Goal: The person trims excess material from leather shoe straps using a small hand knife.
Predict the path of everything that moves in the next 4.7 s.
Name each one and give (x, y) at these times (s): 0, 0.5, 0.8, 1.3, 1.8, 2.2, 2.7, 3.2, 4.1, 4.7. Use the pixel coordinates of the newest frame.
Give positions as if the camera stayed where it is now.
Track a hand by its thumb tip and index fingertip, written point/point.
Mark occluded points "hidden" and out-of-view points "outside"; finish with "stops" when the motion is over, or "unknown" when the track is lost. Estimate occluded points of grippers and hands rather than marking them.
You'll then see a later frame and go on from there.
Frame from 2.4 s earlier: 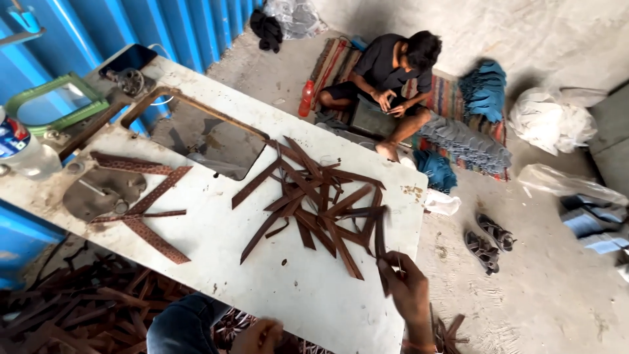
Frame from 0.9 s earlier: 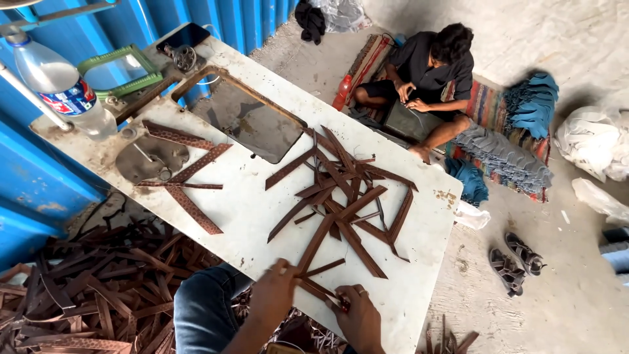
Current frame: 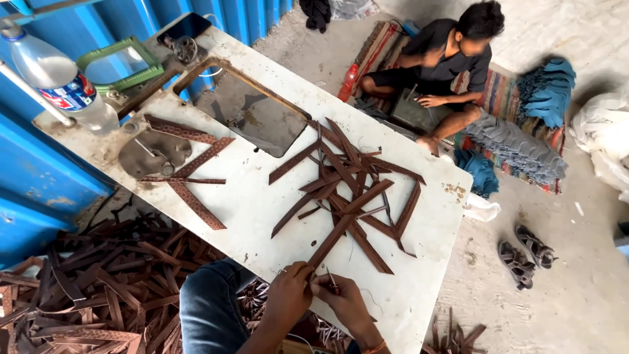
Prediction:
small hand knife: (333, 284) (342, 293) (339, 286) (350, 284) (349, 283) (334, 283) (332, 286) stops
left hand: (310, 289)/(311, 271) (319, 290)/(319, 277) (312, 279)/(314, 274) (321, 278)/(315, 277) (321, 276)/(316, 275) (316, 272)/(310, 274) (318, 273)/(315, 271) (315, 284)/(315, 276) (314, 286)/(313, 280) (311, 274)/(307, 277)
right hand: (315, 286)/(313, 287) (330, 293)/(340, 299) (333, 286)/(342, 287) (334, 281)/(347, 284) (339, 282)/(352, 286) (333, 288)/(342, 289) (330, 291)/(340, 292) stops

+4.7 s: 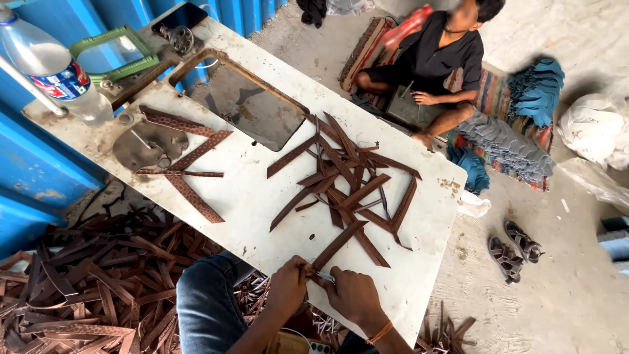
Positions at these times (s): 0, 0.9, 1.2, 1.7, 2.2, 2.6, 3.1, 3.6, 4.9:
brown V-shaped leather strap: (314, 267) (312, 264) (312, 264) (312, 263) (317, 264) (311, 265) (311, 266) (312, 267) (213, 273)
left hand: (308, 266)/(305, 269) (307, 266)/(303, 264) (305, 266)/(301, 265) (306, 269)/(303, 266) (317, 273)/(313, 268) (304, 265)/(301, 266) (305, 264)/(300, 267) (300, 265)/(299, 266) (279, 311)/(282, 314)
right hand: (323, 281)/(336, 283) (325, 278)/(335, 278) (322, 274)/(334, 276) (317, 274)/(329, 275) (322, 282)/(339, 277) (324, 278)/(340, 275) (316, 276)/(331, 282) (315, 275)/(329, 285) (262, 307)/(257, 287)

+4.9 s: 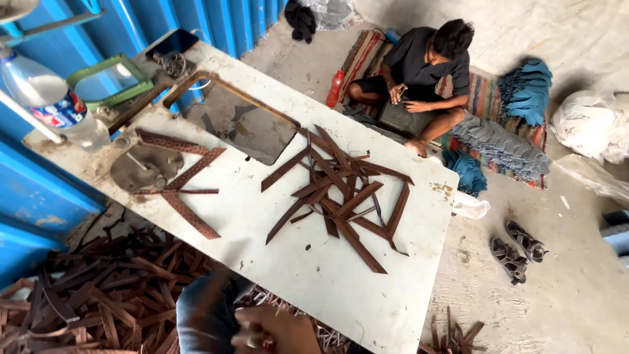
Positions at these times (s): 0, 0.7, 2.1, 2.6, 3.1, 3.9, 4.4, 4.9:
small hand knife: hidden (354, 302) (360, 298) (340, 288) stops
brown V-shaped leather strap: (339, 216) (318, 272) (325, 278) stops
left hand: (282, 327)/(286, 331) (312, 289)/(311, 283) (319, 283)/(319, 280) (324, 284)/(323, 279) (322, 299)/(324, 279) (321, 297)/(323, 278) (322, 298)/(325, 280) (325, 290)/(321, 282)
right hand: (261, 323)/(255, 303) (342, 302)/(351, 288) (342, 297)/(354, 283) (338, 291)/(348, 295) stops

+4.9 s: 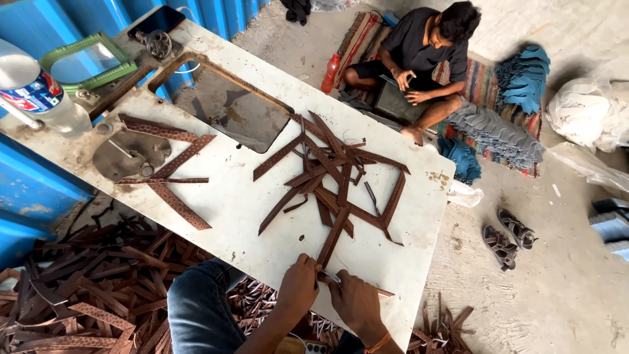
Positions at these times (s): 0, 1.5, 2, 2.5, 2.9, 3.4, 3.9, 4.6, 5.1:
left hand: (317, 279)/(314, 271) (319, 280)/(315, 277) (312, 274)/(311, 271) (312, 282)/(311, 274) (310, 281)/(310, 272) (312, 272)/(311, 271) (306, 270)/(309, 271) (307, 271)/(310, 275) (319, 283)/(312, 269)
right hand: (329, 281)/(340, 283) (329, 277)/(341, 280) (332, 283)/(343, 285) (331, 283)/(342, 286) (328, 282)/(338, 286) (327, 281)/(341, 285) (330, 283)/(339, 287) (324, 285)/(334, 290) (321, 292)/(334, 285)

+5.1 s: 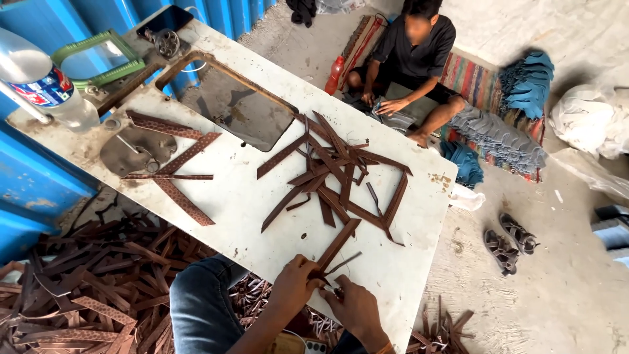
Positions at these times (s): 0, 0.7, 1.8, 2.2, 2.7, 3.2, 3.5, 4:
small hand knife: (334, 289) (333, 287) (330, 282) (327, 278) (328, 280) (333, 277) (340, 298) (303, 299)
brown V-shaped leather strap: (317, 273) (317, 273) (320, 274) (321, 272) (321, 273) (323, 273) (266, 285) (296, 282)
left hand: (321, 283)/(315, 270) (315, 272)/(307, 270) (316, 274)/(310, 274) (317, 276)/(311, 273) (317, 280)/(309, 276) (308, 278)/(298, 278) (234, 286)/(236, 287) (283, 289)/(288, 285)
right hand: (324, 292)/(337, 286) (322, 286)/(334, 289) (324, 283)/(338, 287) (324, 281)/(335, 287) (323, 281)/(337, 286) (329, 282)/(340, 285) (334, 298)/(343, 285) (301, 302)/(303, 284)

